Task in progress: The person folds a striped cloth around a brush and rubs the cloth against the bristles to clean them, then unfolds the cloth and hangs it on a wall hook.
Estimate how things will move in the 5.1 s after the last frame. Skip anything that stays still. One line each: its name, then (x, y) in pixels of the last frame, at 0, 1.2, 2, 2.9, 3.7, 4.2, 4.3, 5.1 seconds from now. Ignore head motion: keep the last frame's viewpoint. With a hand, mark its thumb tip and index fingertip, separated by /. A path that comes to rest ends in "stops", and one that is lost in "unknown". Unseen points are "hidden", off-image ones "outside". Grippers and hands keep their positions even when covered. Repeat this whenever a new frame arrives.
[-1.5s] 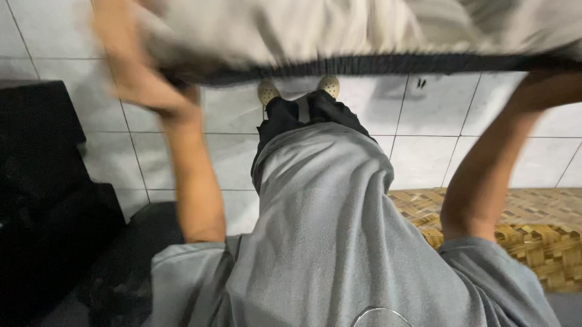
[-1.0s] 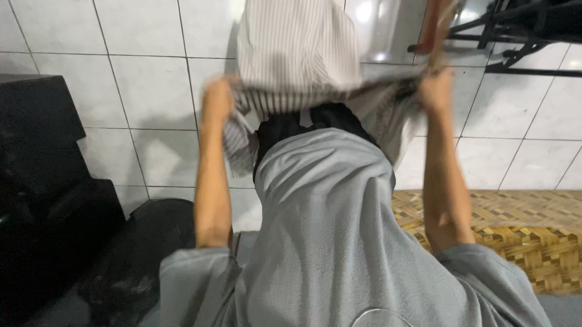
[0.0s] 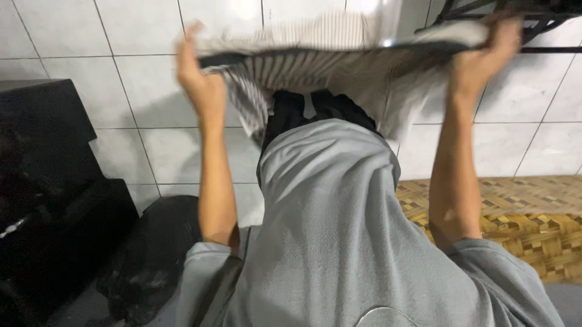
striped white cloth: (327, 59) (309, 100) (312, 109) (307, 111) (329, 77) (347, 58) (338, 60) (342, 70)
wooden brush with red-brown bristles: hidden (371, 130) (361, 113) (341, 110) (390, 52) (494, 16) (479, 24) (537, 49)
left hand: (209, 72)/(201, 37) (265, 153)/(266, 142) (281, 138)/(275, 142) (280, 140)/(277, 140) (250, 94)/(252, 93) (243, 73)/(254, 56) (226, 62)/(237, 44) (225, 41)/(229, 42)
right hand: (471, 58)/(484, 31) (393, 168)/(384, 151) (375, 137)/(374, 140) (355, 131)/(365, 130) (390, 84)/(392, 82) (464, 58)/(465, 58) (466, 67)/(466, 72) (488, 75)/(486, 72)

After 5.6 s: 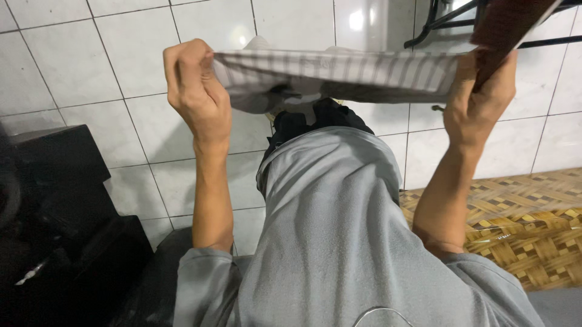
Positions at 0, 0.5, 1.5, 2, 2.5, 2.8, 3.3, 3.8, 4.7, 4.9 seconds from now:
striped white cloth: (332, 73) (332, 88) (315, 103) (333, 86) (327, 51) (321, 63) (323, 99) (340, 99) (345, 71) (355, 73)
wooden brush with red-brown bristles: (509, 27) (442, 35) (381, 116) (479, 43) (419, 36) (446, 46) (394, 38) (433, 11) (545, 81) (546, 109)
left hand: (201, 50)/(206, 49) (217, 77)/(216, 76) (260, 160)/(261, 155) (230, 89)/(235, 72) (364, 113)/(361, 95) (362, 147)/(353, 111) (363, 169)/(364, 157) (325, 145)/(327, 141) (273, 86)/(278, 81) (269, 86)/(278, 76)
right hand: (471, 54)/(470, 57) (441, 100)/(466, 82) (398, 166)/(406, 159) (429, 84)/(447, 88) (379, 97)/(375, 107) (368, 111)/(357, 116) (365, 98)/(393, 73) (412, 46)/(422, 43) (484, 99)/(500, 96) (492, 116)/(509, 114)

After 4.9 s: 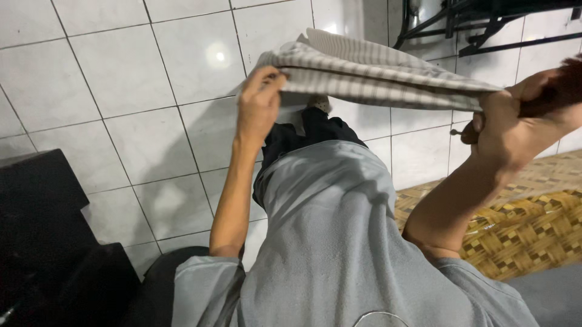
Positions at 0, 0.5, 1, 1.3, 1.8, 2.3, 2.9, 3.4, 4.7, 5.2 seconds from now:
striped white cloth: (368, 73) (372, 99) (370, 118) (384, 122) (374, 96) (372, 95) (360, 74) (359, 75) (418, 88) (426, 86)
wooden brush with red-brown bristles: (555, 93) (554, 129) (544, 156) (544, 179) (541, 129) (525, 103) (515, 73) (491, 54) outside outside
left hand: (278, 91)/(287, 81) (270, 103)/(278, 99) (327, 117)/(331, 106) (365, 119)/(372, 96) (311, 52)/(309, 47) (349, 85)/(351, 80) (402, 144)/(414, 123) (401, 144)/(402, 137) (337, 135)/(340, 124) (321, 113)/(325, 106)
right hand: (503, 104)/(521, 100) (506, 130)/(532, 128) (473, 159)/(496, 158) (459, 173)/(483, 179) (480, 140)/(499, 139) (455, 127)/(477, 124) (441, 119)/(452, 127) (428, 111)/(442, 112) (519, 116)/(544, 111) (564, 104)/(580, 106)

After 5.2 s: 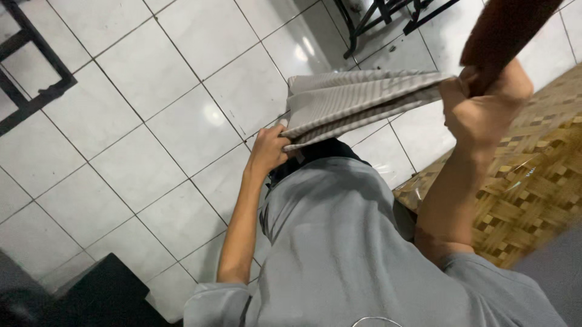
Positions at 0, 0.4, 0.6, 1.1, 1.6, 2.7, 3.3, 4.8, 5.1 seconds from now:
striped white cloth: (350, 102) (360, 100) (355, 100) (378, 101) (400, 120) (377, 108) (322, 92) (267, 95) (226, 170)
wooden brush with red-brown bristles: (505, 36) (528, 58) (518, 60) (539, 97) hidden (518, 105) (484, 65) (292, 43) (262, 129)
left hand: (286, 151)/(287, 144) (287, 166)/(286, 159) (282, 164)/(281, 162) (292, 161)/(298, 156) (292, 152)/(300, 145) (337, 138)/(339, 133) (265, 102)/(251, 82) (276, 112)/(286, 119) (209, 204)/(185, 185)
right hand: (453, 82)/(463, 82) (467, 75)/(480, 73) (463, 75)/(475, 74) (487, 100)/(500, 100) (506, 125)/(522, 126) (478, 96)/(493, 95) (442, 65)/(457, 61) (333, 93)/(324, 118) (297, 129)/(304, 134)

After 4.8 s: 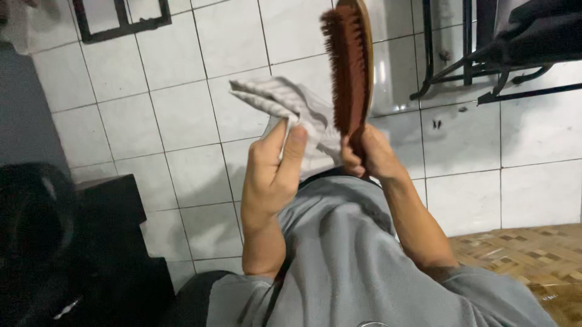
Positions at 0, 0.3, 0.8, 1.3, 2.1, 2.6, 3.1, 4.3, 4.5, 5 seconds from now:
striped white cloth: (296, 114) (235, 159) (220, 151) (184, 178) (231, 182) (224, 141) (240, 187) (213, 155) (210, 161) (324, 160)
wooden brush with red-brown bristles: (350, 73) (295, 132) (338, 76) (344, 146) (346, 147) (308, 111) (321, 120) (318, 147) (310, 169) (391, 122)
left hand: (295, 132)/(305, 139) (209, 180)/(198, 156) (198, 159)/(160, 140) (207, 210)/(184, 181) (248, 206)/(192, 167) (291, 187)/(258, 133) (247, 196)/(197, 148) (266, 186)/(259, 132) (270, 184)/(251, 131) (347, 168)/(320, 95)
right hand: (367, 131)/(350, 149) (325, 146)/(330, 153) (345, 135)/(335, 156) (348, 147)/(358, 158) (344, 140)/(352, 148) (329, 171)/(312, 177) (323, 141)/(329, 142) (306, 202)/(288, 200) (309, 172)/(309, 174) (384, 174)/(362, 180)

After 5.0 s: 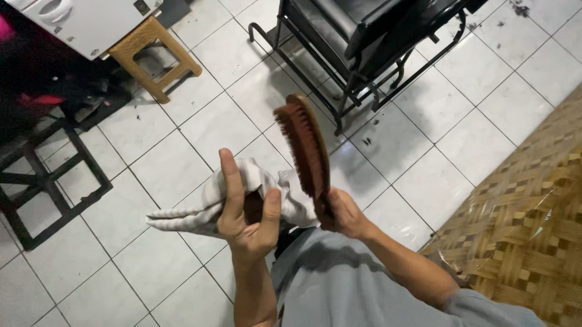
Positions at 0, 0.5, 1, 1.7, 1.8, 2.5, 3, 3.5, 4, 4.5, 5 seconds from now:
striped white cloth: (250, 191) (282, 169) (283, 152) (230, 153) (231, 163) (219, 172) (223, 181) (227, 180) (245, 176) (272, 183) (260, 193)
wooden brush with red-brown bristles: (306, 153) (339, 189) (269, 168) (271, 154) (282, 192) (263, 173) (288, 133) (307, 186) (260, 157) (317, 120) (334, 192)
left hand: (271, 188)/(220, 152) (263, 170)/(197, 149) (279, 158)/(206, 135) (256, 151)/(173, 146) (241, 154)/(154, 154) (233, 165)/(152, 189) (219, 177)/(139, 211) (224, 175)/(152, 194) (264, 180)/(200, 165) (253, 200)/(227, 162) (250, 211)/(243, 222)
right hand: (326, 189)/(318, 205) (339, 195)/(346, 198) (308, 193)/(304, 200) (312, 194)/(305, 203) (302, 199)/(306, 206) (307, 203)/(306, 209) (326, 170)/(322, 176) (321, 196)/(325, 195) (309, 187)/(305, 188) (346, 162)/(341, 177) (335, 190)/(346, 196)

